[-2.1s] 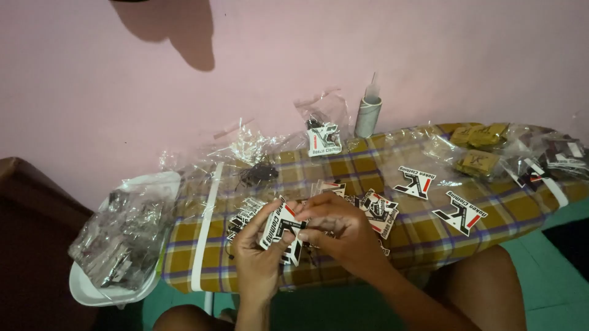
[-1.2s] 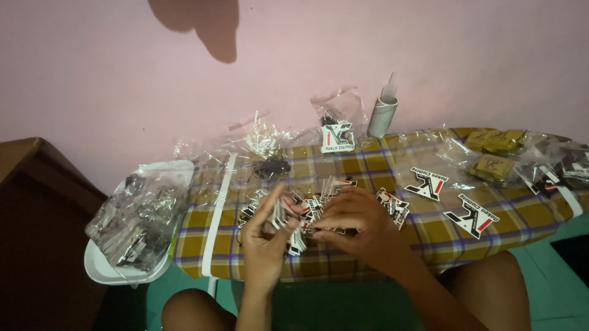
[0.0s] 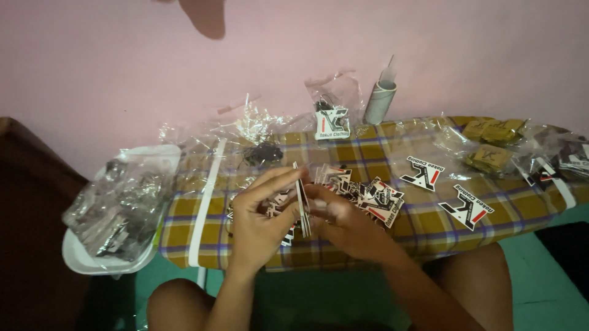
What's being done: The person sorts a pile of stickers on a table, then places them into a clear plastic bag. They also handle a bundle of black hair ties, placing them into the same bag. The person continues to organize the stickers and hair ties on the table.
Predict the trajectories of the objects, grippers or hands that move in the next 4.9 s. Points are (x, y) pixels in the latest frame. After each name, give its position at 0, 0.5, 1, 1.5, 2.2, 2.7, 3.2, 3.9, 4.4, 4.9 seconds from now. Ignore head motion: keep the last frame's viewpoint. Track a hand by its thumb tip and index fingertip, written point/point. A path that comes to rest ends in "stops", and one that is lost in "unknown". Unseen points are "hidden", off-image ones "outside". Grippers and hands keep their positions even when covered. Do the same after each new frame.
stack of logo clothing tags: (302, 202) (286, 200) (252, 197) (264, 199) (270, 197) (268, 196) (298, 191) (305, 190) (308, 197) (305, 203)
single logo clothing tag: (382, 200) (382, 200) (382, 200) (381, 198) (379, 197) (384, 194) (340, 173) (318, 180) (314, 189) hidden
left hand: (309, 202)/(299, 171) (299, 197)/(288, 168) (263, 199)/(244, 164) (278, 211)/(262, 174) (283, 208)/(270, 172) (281, 206)/(271, 170) (313, 202)/(292, 153) (327, 207)/(304, 172) (329, 211)/(298, 164) (326, 208)/(312, 176)
right hand: (304, 220)/(292, 192) (309, 213)/(291, 204) (287, 233)/(285, 255) (335, 212)/(323, 175) (373, 213)/(369, 180) (389, 181)/(380, 174) (362, 163)/(361, 142) (332, 177)/(330, 167) (322, 191)/(318, 186) (317, 208)/(314, 211)

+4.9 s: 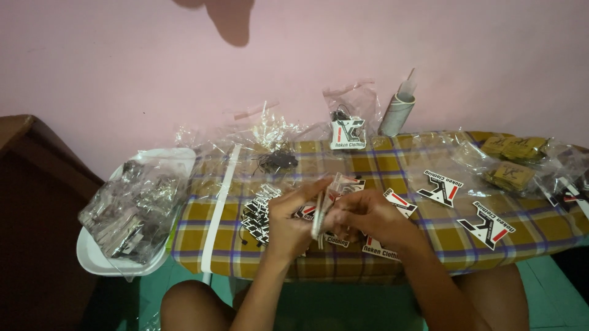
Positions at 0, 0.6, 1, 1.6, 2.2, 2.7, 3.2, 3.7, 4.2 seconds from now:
stack of logo clothing tags: (323, 211) (301, 197) (308, 200) (312, 199) (308, 196) (303, 201) (286, 198) (313, 217) (321, 225)
left hand: (345, 217)/(332, 184) (323, 204)/(303, 175) (327, 206)/(306, 182) (316, 200)/(318, 189) (329, 191)/(307, 187) (324, 207)/(300, 187) (301, 207)/(284, 161) (332, 228)/(333, 187) (348, 244)/(344, 197)
right hand: (334, 216)/(330, 219) (380, 186)/(379, 176) (331, 224)/(329, 200) (334, 209)/(331, 203) (329, 207)/(329, 193) (332, 210)/(336, 187) (316, 229)/(318, 226) (343, 226)/(327, 189) (339, 219)/(319, 198)

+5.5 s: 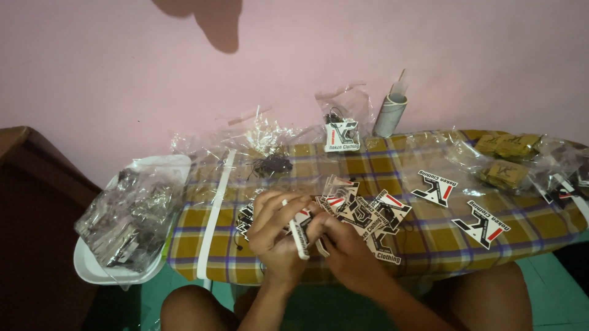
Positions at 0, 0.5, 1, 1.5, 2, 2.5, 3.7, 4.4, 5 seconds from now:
stack of logo clothing tags: (303, 232) (324, 227) (340, 112) (351, 89) outside (417, 320) (386, 324) outside hidden
small clear bag of tags with black strings: (341, 131) (341, 131) (340, 127) (362, 115) outside outside outside outside outside
left hand: (327, 220)/(308, 202) (330, 207)/(325, 199) (316, 212)/(325, 178) (353, 231)/(309, 172) (312, 267)/(362, 250) (311, 295)/(341, 291) (381, 319)/(346, 276) outside/(383, 310) outside/(384, 321)
right hand: (323, 248)/(313, 248) (340, 215)/(330, 207) (354, 104)/(353, 101) (365, 77)/(368, 82) (384, 309)/(375, 306) (459, 330)/(450, 312) (402, 330)/outside outside outside

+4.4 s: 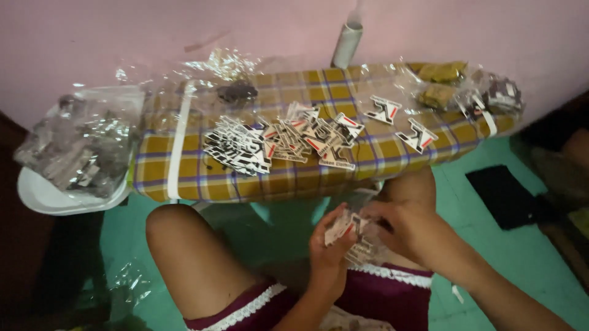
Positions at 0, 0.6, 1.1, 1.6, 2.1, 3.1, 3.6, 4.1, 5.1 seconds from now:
small clear bag of tags with black strings: (354, 239) (365, 235) (365, 235) (370, 238) (341, 218) (358, 234) (360, 236) (350, 283) (333, 330)
left hand: (354, 233)/(342, 209) (346, 226)/(343, 210) (343, 221)/(333, 200) (345, 221)/(329, 194) (324, 221)/(309, 204) (365, 253)/(344, 213) (340, 226)/(338, 226) (337, 287)/(329, 270) outside/(305, 313)
right hand: (374, 228)/(362, 217) (359, 228)/(365, 234) (377, 232)/(365, 221) (374, 231)/(371, 225) (365, 249)/(355, 184) (367, 226)/(360, 203) (386, 216)/(360, 206) (357, 265)/(351, 265) (353, 299)/(352, 299)

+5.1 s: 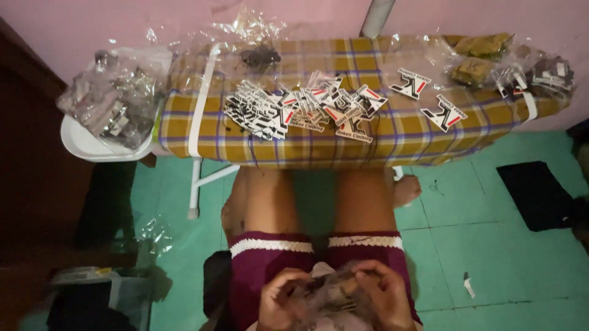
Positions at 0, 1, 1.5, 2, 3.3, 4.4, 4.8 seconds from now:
left hand: (314, 302)/(308, 279) (306, 284)/(294, 263) (310, 277)/(315, 274) (310, 265)/(310, 259) (327, 307)/(324, 280) (317, 296)/(320, 298) (321, 292)/(321, 301)
right hand: (357, 274)/(355, 273) (358, 284)/(347, 284) (358, 297)/(347, 282) (343, 310)/(340, 284) (344, 299)/(342, 283) (343, 300)/(335, 298) (340, 296)/(336, 299)

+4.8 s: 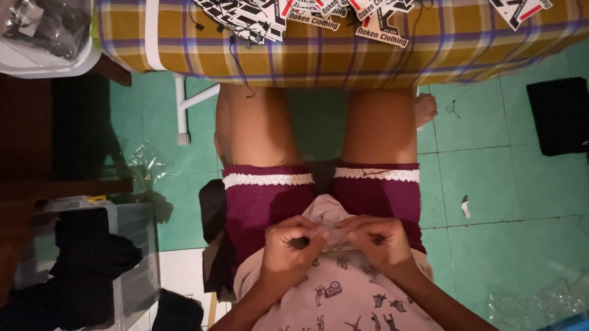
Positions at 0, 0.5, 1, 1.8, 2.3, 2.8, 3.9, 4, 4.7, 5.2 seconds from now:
small clear bag of tags with black strings: (333, 238) (331, 243) (320, 237) (322, 215) hidden hidden (420, 120) (470, 98) hidden hidden
large clear bag of tag bundles: (44, 26) (44, 26) (44, 26) (44, 26) (44, 26) outside outside outside outside outside
left hand: (326, 232)/(326, 240) (317, 235)/(327, 237) (328, 248)/(325, 208) (321, 218)/(326, 206) outside outside unknown
right hand: (347, 234)/(342, 237) (338, 242)/(332, 237) (335, 250)/(327, 238) unknown

